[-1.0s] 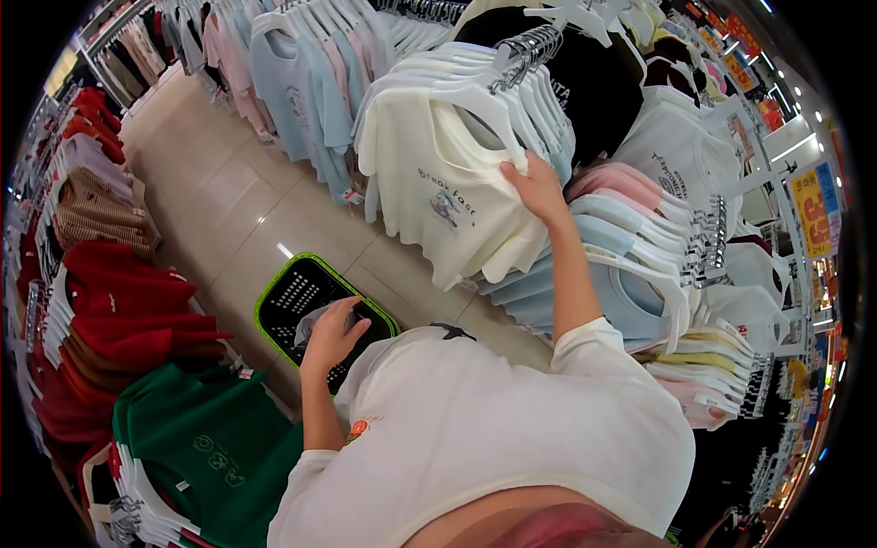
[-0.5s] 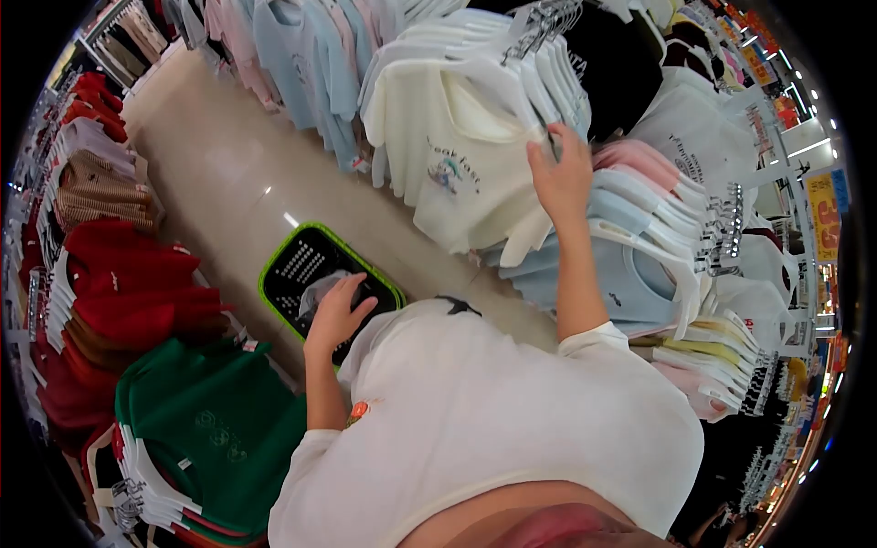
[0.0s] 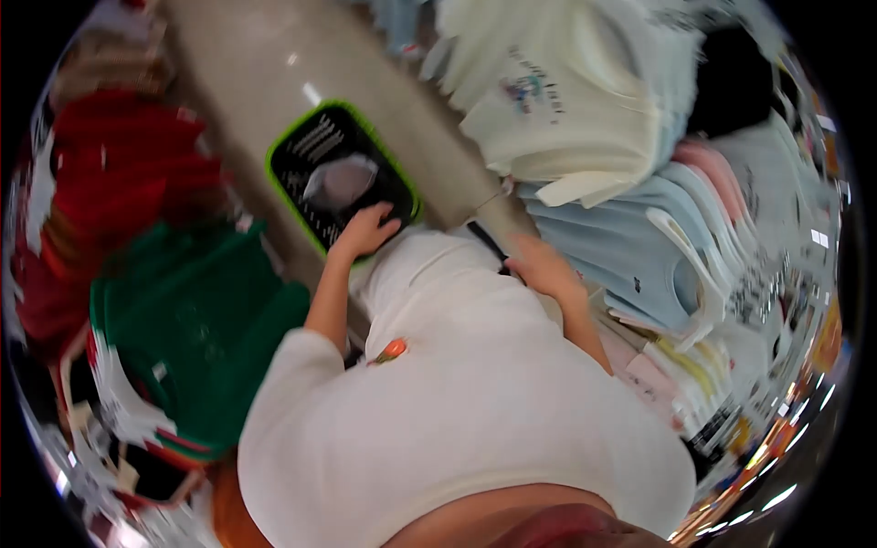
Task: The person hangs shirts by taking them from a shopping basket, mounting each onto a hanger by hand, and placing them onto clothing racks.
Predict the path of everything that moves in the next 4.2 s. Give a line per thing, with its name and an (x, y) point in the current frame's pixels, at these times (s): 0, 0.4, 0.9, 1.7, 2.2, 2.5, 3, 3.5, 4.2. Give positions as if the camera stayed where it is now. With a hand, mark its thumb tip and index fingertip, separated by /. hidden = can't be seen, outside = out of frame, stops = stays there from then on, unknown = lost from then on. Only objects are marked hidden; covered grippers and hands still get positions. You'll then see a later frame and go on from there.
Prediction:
black shopping basket with green rim: (341, 178) (339, 182) (355, 194) (383, 263) (380, 258) (393, 266) (423, 301) (413, 295) (413, 295)
translucent bag with pink contents: (341, 182) (341, 182) (341, 182) (341, 182) (341, 182) (341, 182) (341, 182) (410, 285) (407, 287)
left hand: (398, 225)/(391, 210) (388, 248)/(373, 235) (389, 246)/(384, 231) (415, 328)/(413, 313) (415, 317)/(412, 307) (425, 314)/(423, 306) (467, 343)/(454, 331) (412, 287)/(404, 283) (408, 276)/(397, 272)
right hand: (513, 263)/(516, 241) (525, 313)/(528, 295) (530, 386)/(535, 374) (514, 396)/(517, 386) (524, 382)/(526, 370) (548, 401)/(549, 392) (563, 412)/(563, 404) (552, 395)/(551, 390) (535, 402)/(535, 397)

